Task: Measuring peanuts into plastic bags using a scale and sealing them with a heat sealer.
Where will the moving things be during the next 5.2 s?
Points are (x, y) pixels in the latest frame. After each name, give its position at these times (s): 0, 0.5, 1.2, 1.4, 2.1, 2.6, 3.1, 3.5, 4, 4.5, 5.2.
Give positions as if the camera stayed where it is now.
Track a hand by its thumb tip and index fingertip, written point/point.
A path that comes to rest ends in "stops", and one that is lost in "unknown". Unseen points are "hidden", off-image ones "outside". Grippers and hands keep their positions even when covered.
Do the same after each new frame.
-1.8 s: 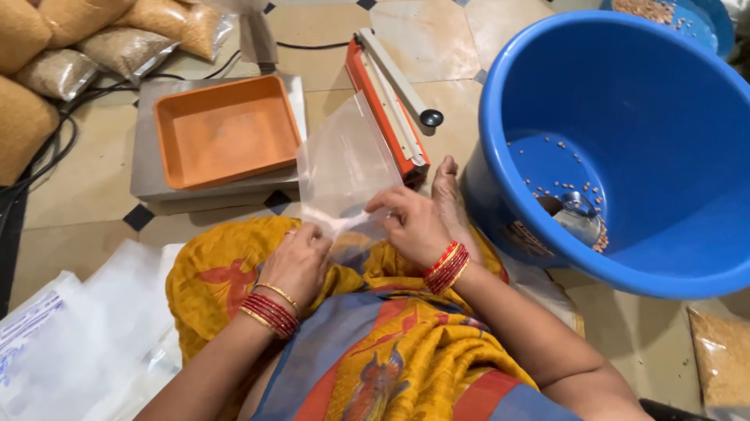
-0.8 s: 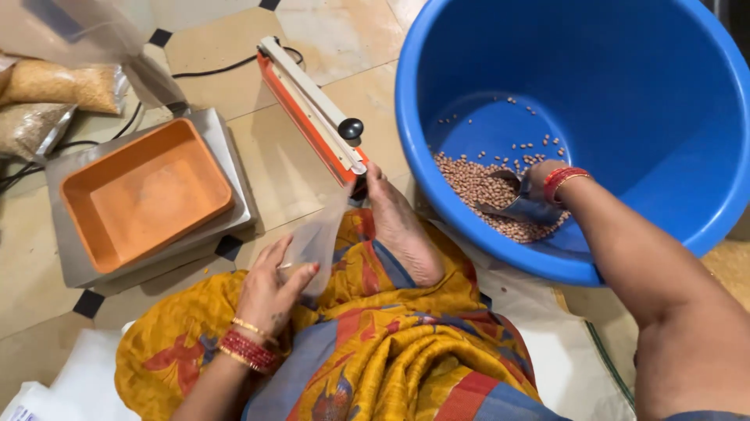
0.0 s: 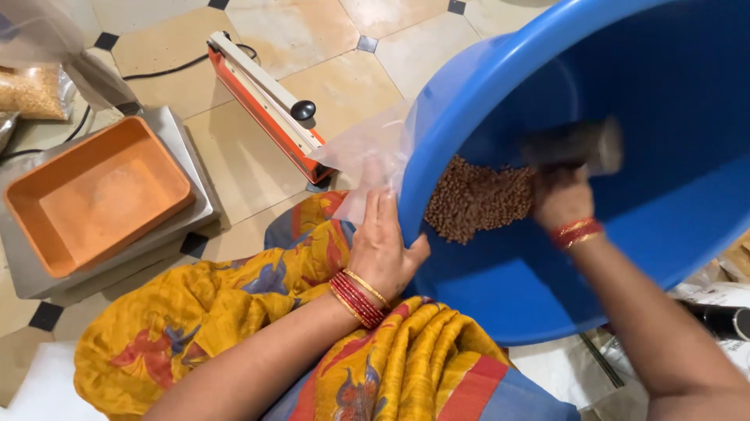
clear plastic bag: (369, 158) (370, 159) (323, 160) (293, 180) (231, 156) (241, 190) (236, 189) (232, 189) (172, 151) (141, 156) (134, 171)
steel mug: (572, 149) (547, 204) (455, 156) (475, 132) (494, 96) (334, 221) (286, 160) (253, 159) (451, 134) (531, 124) (518, 199)
large blue plastic tub: (586, 170) (582, 173) (546, 144) (455, 114) (455, 114) (455, 114) (455, 114) (455, 114) (455, 114) (455, 114) (548, 168)
left hand: (423, 238)/(396, 189) (426, 244)/(399, 195) (390, 219)/(357, 188) (306, 200)/(306, 190) (233, 210)/(251, 167) (270, 209)/(274, 198) (276, 213)/(257, 162) (210, 197)/(165, 146) (173, 157)/(114, 121) (195, 157)/(150, 111) (412, 208)/(382, 145)
right hand: (526, 193)/(532, 171) (508, 198)/(519, 198) (498, 150)/(503, 160) (528, 119)/(535, 131) (578, 82)/(581, 102) (371, 193)/(372, 188) (265, 230)/(267, 209) (300, 154)/(317, 132) unknown

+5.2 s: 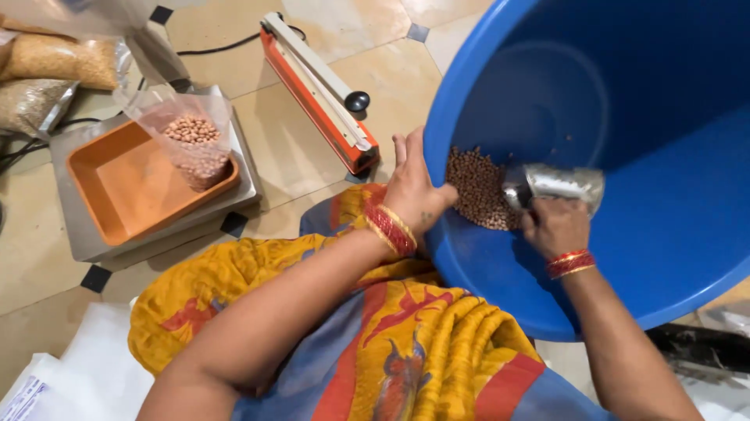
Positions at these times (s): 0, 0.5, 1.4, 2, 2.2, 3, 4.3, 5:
clear plastic bag: (190, 137) (190, 137) (190, 137) (176, 123) (171, 136) (138, 145) (157, 136) (157, 136)
steel mug: (554, 189) (589, 212) (512, 125) (504, 44) (355, 58) (348, 64) (505, 163) (513, 272)
large blue plastic tub: (592, 158) (610, 187) (560, 98) (560, 98) (560, 98) (560, 98) (561, 95) (577, 50)
left hand: (450, 189)/(425, 123) (477, 241)/(470, 161) (423, 170)/(392, 124) (224, 149)/(216, 141) (232, 157)/(233, 159) (224, 170)/(217, 150) (408, 110)/(388, 75) (397, 111)/(381, 61)
right hand: (529, 213)/(541, 210) (552, 210)/(572, 201) (574, 107)/(581, 123) (588, 16)/(592, 41) (402, 15)/(405, 17) (376, 28)/(382, 28) (494, 175)/(506, 157) (537, 247)/(528, 252)

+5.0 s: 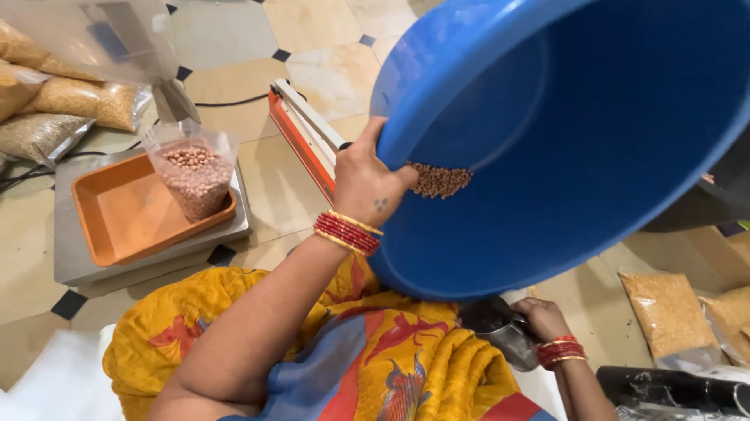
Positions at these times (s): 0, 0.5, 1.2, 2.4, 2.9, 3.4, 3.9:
steel mug: (498, 327) (482, 288) (474, 282) (468, 275) stops
large blue plastic tub: (551, 134) (547, 102) (499, 127) (525, 123) (527, 117) (529, 117) (536, 116)
left hand: (408, 166)/(399, 127) (389, 149)/(375, 103) (332, 149)/(311, 125) (341, 201)/(322, 173) (342, 210)/(327, 173) (346, 220)/(331, 191) (351, 230)/(338, 196)
right hand: (521, 303)/(512, 308) (513, 258)/(509, 263) (507, 271)/(494, 261) (498, 249)/(498, 255) (497, 244)/(494, 249) stops

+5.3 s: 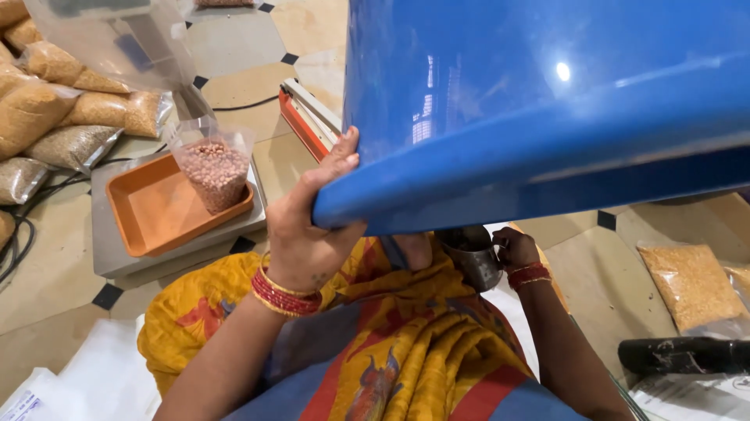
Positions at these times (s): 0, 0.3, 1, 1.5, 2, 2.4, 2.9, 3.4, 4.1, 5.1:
steel mug: (472, 255) (471, 256) (471, 252) (518, 266) (522, 294) stops
large blue plastic tub: (539, 105) (532, 108) (527, 111) (485, 117) (466, 106) (448, 114) (476, 113) outside (517, 32) (462, 29)
left hand: (361, 207)/(353, 162) (355, 202)/(349, 158) (351, 197)/(344, 153) (334, 153)/(317, 121) (316, 129)/(299, 92) (318, 127)/(301, 90) (371, 113)/(347, 56) (541, 14)/outside (216, 280)/(203, 254) (199, 309)/(187, 306)
right hand: (501, 235)/(496, 237) (500, 231)/(496, 237) (501, 231)/(500, 239) (554, 267)/(548, 271) (451, 192)/(440, 183) (531, 227)/(528, 221) (388, 259)/(410, 212) (417, 114)/(429, 85) (553, 99)/(557, 86) (489, 32)/outside

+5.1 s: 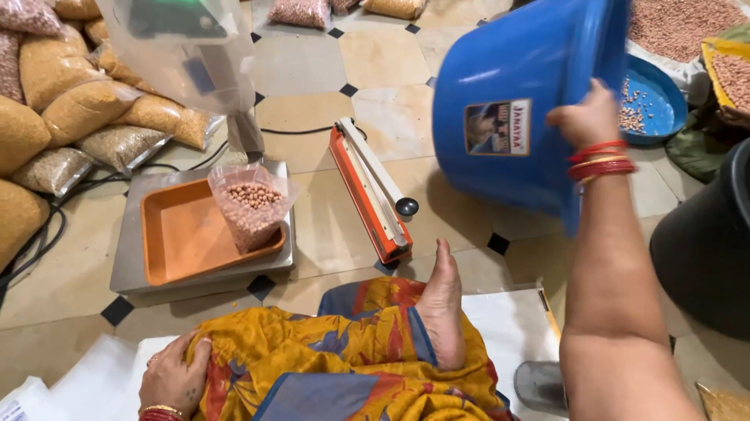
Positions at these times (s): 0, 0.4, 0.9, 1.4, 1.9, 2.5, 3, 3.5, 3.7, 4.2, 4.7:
steel mug: (541, 387) (541, 387) (541, 387) (541, 387) (541, 387) (541, 387) (541, 387) (541, 387) (541, 387) (553, 374) (563, 370)
large blue plastic tub: (530, 105) (486, 97) (501, 79) (498, 55) stops
large black plastic tub: (707, 240) (707, 240) (707, 240) (707, 240) outside (741, 234) (616, 233) (589, 224) stops
right hand: (558, 112)/(597, 77) (465, 107)/(485, 85) (473, 160)/(472, 136) (494, 99)/(510, 64) outside (672, 288)/(674, 276) (566, 320)/(573, 309) (622, 412)/(649, 383) outside/(593, 388) (561, 395)/(565, 385) (624, 379)/(617, 363)

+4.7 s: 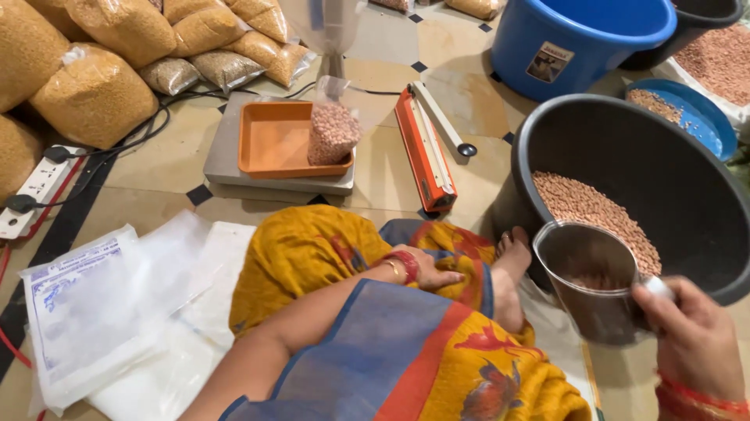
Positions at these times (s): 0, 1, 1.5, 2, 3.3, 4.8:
steel mug: (589, 281) (521, 73) (630, 238) hidden (600, 216) (600, 216)
left hand: (462, 278)/(428, 273) (455, 272)/(428, 281) (451, 269)/(424, 272) (448, 277)/(425, 282) (450, 287)/(430, 283) (450, 276)/(451, 272)
right hand: (638, 301)/(634, 293) (522, 113)/(535, 120) (630, 248)/(645, 242) unknown

